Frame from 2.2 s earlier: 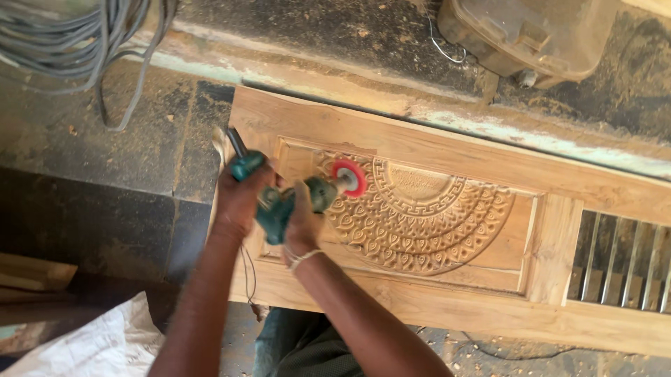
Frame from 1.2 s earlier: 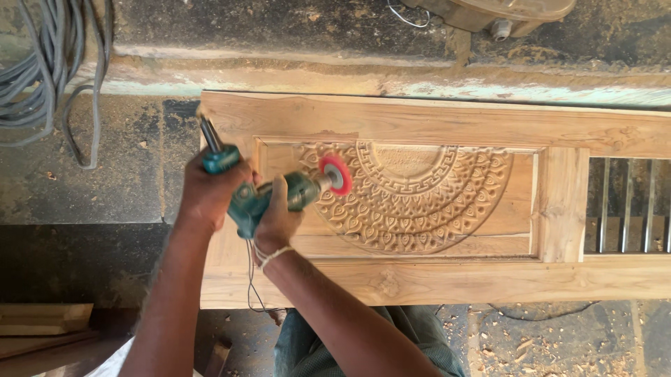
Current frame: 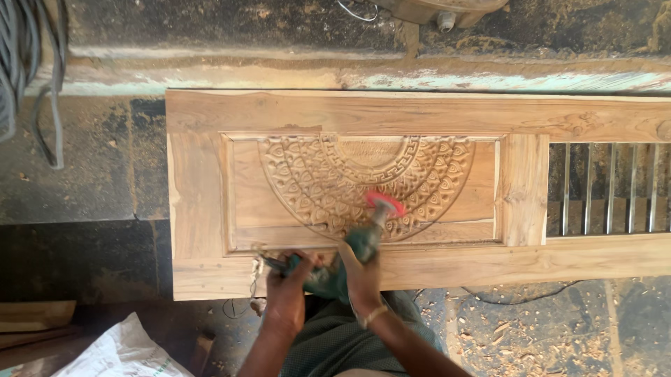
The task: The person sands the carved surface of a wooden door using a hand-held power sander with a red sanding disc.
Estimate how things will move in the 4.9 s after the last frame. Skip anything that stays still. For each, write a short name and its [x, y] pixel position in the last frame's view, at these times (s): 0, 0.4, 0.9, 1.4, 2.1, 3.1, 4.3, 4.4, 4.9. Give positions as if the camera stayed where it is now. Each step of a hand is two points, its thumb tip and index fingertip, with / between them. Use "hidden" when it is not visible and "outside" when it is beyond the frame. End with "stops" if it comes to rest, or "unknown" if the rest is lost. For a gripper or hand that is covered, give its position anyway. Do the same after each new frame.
green power sander with red disc: [351, 258] [331, 205] [346, 176] [357, 181] [378, 192] [379, 206] [387, 213] [381, 212] [378, 196]
left hand: [313, 258]/[310, 261] [325, 283]/[318, 270] [408, 234]/[393, 246] [416, 233]/[403, 249] [446, 237]/[436, 253] [442, 262]/[432, 281] [399, 278]/[376, 279] [384, 280]/[364, 280] [387, 262]/[362, 265]
right hand: [343, 246]/[350, 240] [323, 216]/[340, 183] [354, 199]/[344, 162] [365, 206]/[355, 163] [389, 219]/[368, 171] [385, 230]/[374, 187] [377, 227]/[396, 198] [368, 227]/[389, 200] [366, 211]/[388, 184]

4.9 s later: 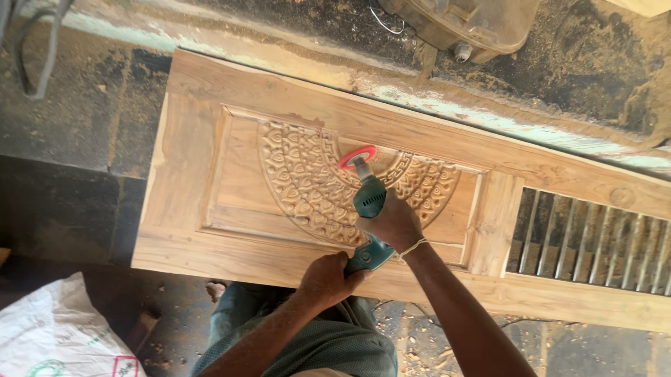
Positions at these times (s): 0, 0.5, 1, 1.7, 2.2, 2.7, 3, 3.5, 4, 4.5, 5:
green power sander with red disc: [373, 208] [363, 203] [384, 254] [325, 255] [338, 224] [339, 218] [337, 227] [352, 240] [351, 241] [353, 246] [360, 250]
left hand: [370, 274]/[344, 273] [369, 272]/[345, 276] [378, 330]/[356, 324] [352, 330]/[336, 338] [400, 274]/[392, 283] [404, 270]/[395, 278] [404, 276]/[393, 286] [419, 289]/[409, 302] [420, 292]/[406, 304] [423, 295]/[408, 309] [430, 302]/[418, 316]
right hand: [359, 221]/[385, 199] [352, 223]/[374, 194] [370, 271]/[389, 241] [324, 276]/[333, 238] [349, 247]/[333, 204] [351, 241]/[336, 198] [350, 249]/[335, 208] [365, 264]/[350, 223] [365, 265]/[349, 218] [367, 269]/[354, 228] [374, 274]/[357, 226]

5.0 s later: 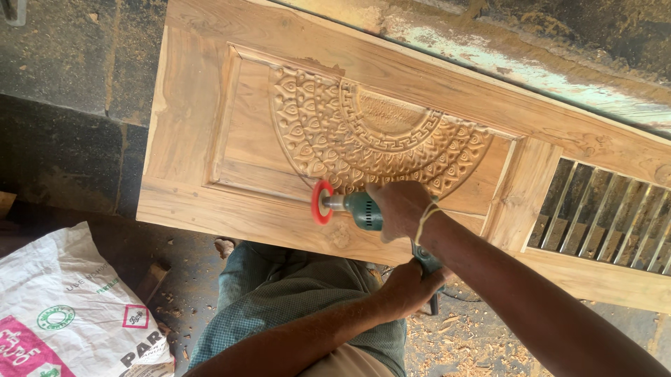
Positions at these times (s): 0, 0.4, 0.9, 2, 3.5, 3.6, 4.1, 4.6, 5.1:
green power sander with red disc: [375, 214] [389, 202] [383, 218] [340, 228] [315, 224] [316, 207] [319, 203] [321, 207] [331, 221]
left hand: [446, 271]/[431, 283] [452, 268]/[435, 273] [458, 269]/[440, 276] [352, 309]/[325, 296] [270, 310]/[269, 266] [266, 284]/[266, 243] [263, 223]/[249, 197] [316, 156]/[307, 148] [361, 176]/[353, 168]
right hand: [390, 239]/[374, 189] [402, 229]/[395, 187] [402, 238]/[384, 199] [335, 242]/[354, 210] [294, 230]/[332, 219] [298, 209]/[327, 200] [314, 188]/[326, 186] [331, 189]/[324, 178] [350, 204]/[338, 184]

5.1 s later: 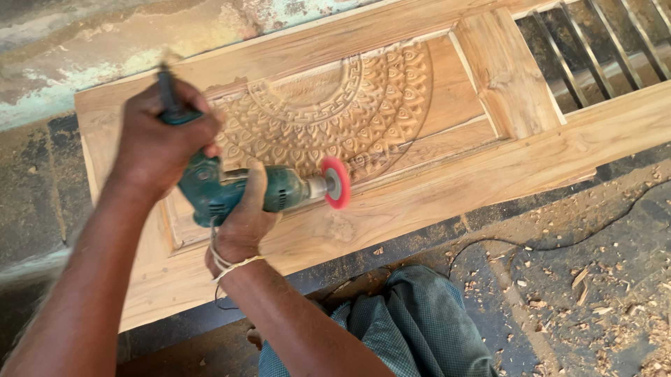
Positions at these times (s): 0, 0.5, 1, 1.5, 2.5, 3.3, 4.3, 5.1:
green power sander with red disc: [252, 193] [257, 188] [268, 201] [264, 203] [283, 175] [293, 182] [274, 161] [278, 131]
left hand: [221, 116]/[205, 111] [238, 116]/[223, 107] [235, 148]/[217, 141] [212, 173]/[193, 180] [274, 103]/[259, 95] [271, 129]/[257, 122] [235, 94]/[221, 89] [260, 60]/[246, 51]
right hand: [260, 169]/[260, 171] [267, 167]/[264, 169] [274, 179]/[271, 175] [262, 182]/[260, 182] [300, 154]/[295, 147] [305, 164]/[297, 161] [282, 139]/[291, 134] [290, 112]/[286, 108]

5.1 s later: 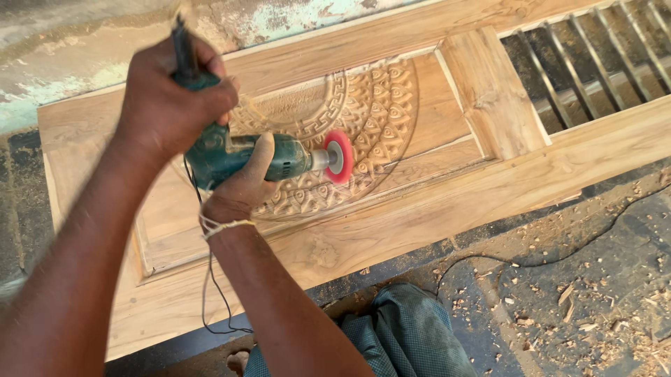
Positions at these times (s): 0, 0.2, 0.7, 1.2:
green power sander with red disc: [256, 158] [254, 171] [275, 188] [276, 167]
left hand: [232, 85]/[216, 76] [210, 109]/[193, 105] [240, 125]/[223, 115] [235, 106]/[219, 101]
right hand: [268, 138]/[266, 133] [260, 148]/[256, 144] [289, 165]/[296, 161] [281, 147]/[279, 141]

